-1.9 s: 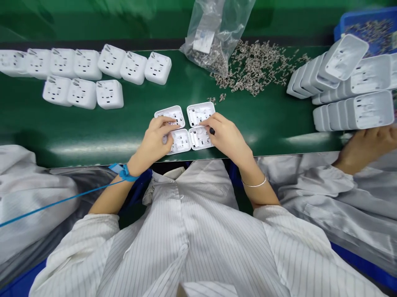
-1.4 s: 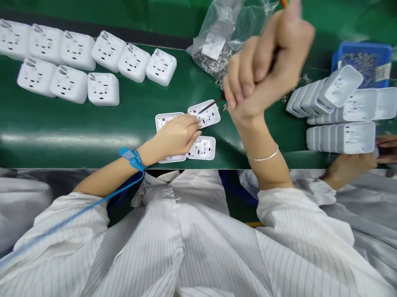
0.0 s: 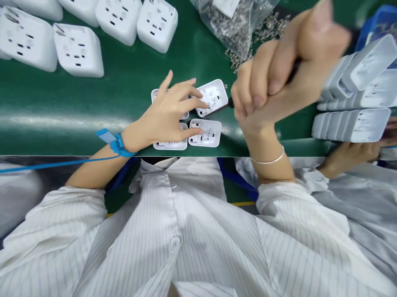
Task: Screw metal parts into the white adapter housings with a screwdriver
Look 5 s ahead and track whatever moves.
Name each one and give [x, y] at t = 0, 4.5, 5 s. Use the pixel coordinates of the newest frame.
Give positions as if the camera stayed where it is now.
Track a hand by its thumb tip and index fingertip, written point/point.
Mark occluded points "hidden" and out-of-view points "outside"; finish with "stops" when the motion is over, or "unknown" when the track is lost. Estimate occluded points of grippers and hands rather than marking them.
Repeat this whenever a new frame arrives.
black screwdriver: [261, 89] hidden [232, 125]
white adapter housing: [166, 102] [177, 105] outside
white adapter housing: [171, 138] [170, 137] outside
left hand: [200, 132]/[204, 112] [179, 124]/[179, 123] outside

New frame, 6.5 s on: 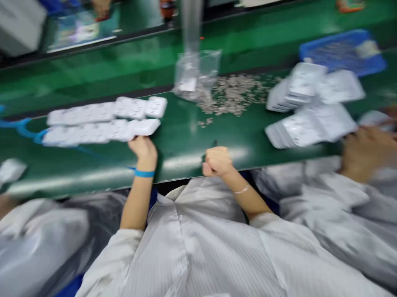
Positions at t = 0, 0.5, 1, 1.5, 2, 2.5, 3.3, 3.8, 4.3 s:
black screwdriver: [214, 148] [235, 160] [263, 174] [247, 165] [237, 164] [242, 163] [235, 170] [231, 159] [173, 118]
white adapter housing: hidden hidden hidden hidden hidden [183, 148] [176, 137] stops
white adapter housing: hidden hidden hidden hidden hidden hidden [197, 162] [190, 149] [190, 151]
white adapter housing: hidden [323, 126] [312, 126] [312, 131] [313, 116] [184, 144] [196, 158] [201, 167] [198, 169]
left hand: [151, 121]/[148, 110] [207, 132]/[207, 105] [302, 124]/[309, 110] [308, 152]/[321, 123] [313, 140]/[326, 94] [188, 157]/[185, 131] [206, 172]/[198, 143] [209, 180]/[206, 160] [183, 160]/[179, 142]
right hand: [204, 164]/[213, 172] [215, 185]/[228, 187] [239, 193]/[252, 200] [219, 176]/[232, 182] [208, 173]/[216, 173] [219, 173]/[227, 181] [215, 184]/[227, 195] [240, 179]/[241, 182] [173, 74]/[183, 106]

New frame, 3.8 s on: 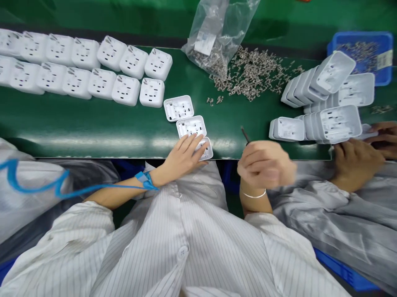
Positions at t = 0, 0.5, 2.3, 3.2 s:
black screwdriver: [250, 144] [189, 75] [184, 102] [213, 120]
left hand: [207, 164]/[208, 143] [183, 138]/[181, 116] [187, 133]/[184, 118] [193, 143]/[190, 121]
right hand: [265, 167]/[251, 170] outside/[205, 61] [179, 40]/[199, 91] [210, 87]/[226, 111]

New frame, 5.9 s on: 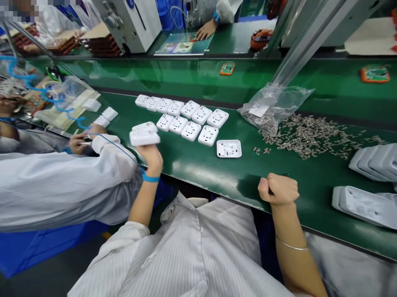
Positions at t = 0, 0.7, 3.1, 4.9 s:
black screwdriver: hidden [283, 176] [282, 179] [287, 165]
white adapter housing: [145, 130] [155, 117] stops
white adapter housing: [145, 139] [144, 115] stops
left hand: [149, 136]/[149, 131] [188, 125]/[187, 115] unknown
right hand: [260, 178]/[267, 192] [254, 177]/[262, 191] [247, 179]/[255, 189] [250, 171]/[264, 176]

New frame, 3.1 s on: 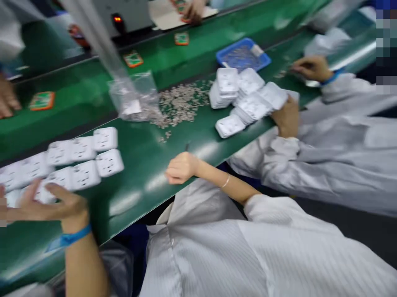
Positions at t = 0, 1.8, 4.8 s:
black screwdriver: [186, 153] [169, 150] hidden
white adapter housing: hidden [150, 155] [160, 154]
right hand: [167, 176]/[179, 176] [152, 178]/[171, 166] unknown

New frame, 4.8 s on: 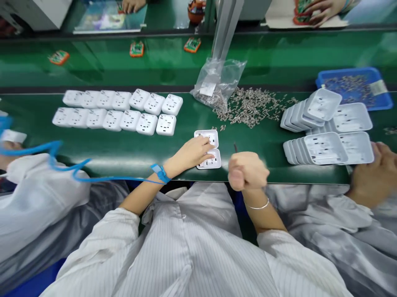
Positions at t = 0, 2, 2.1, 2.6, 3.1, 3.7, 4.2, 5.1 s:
black screwdriver: hidden [229, 163] [229, 163] [226, 163] [235, 160] [260, 183] [240, 173] [238, 173]
white adapter housing: [207, 139] [187, 105] [189, 108] [187, 106] [187, 99] stops
white adapter housing: [209, 159] [171, 103] [173, 104] [170, 104] [172, 97] stops
white adapter housing: hidden hidden hidden hidden [339, 147] [324, 146] [330, 146] [275, 138]
left hand: [213, 157]/[213, 149] [186, 101]/[178, 95] [189, 116]/[173, 110] [198, 107]/[185, 95] [241, 115]/[237, 86] [313, 142]/[325, 133] [325, 157]/[338, 134] [264, 150]/[282, 122]

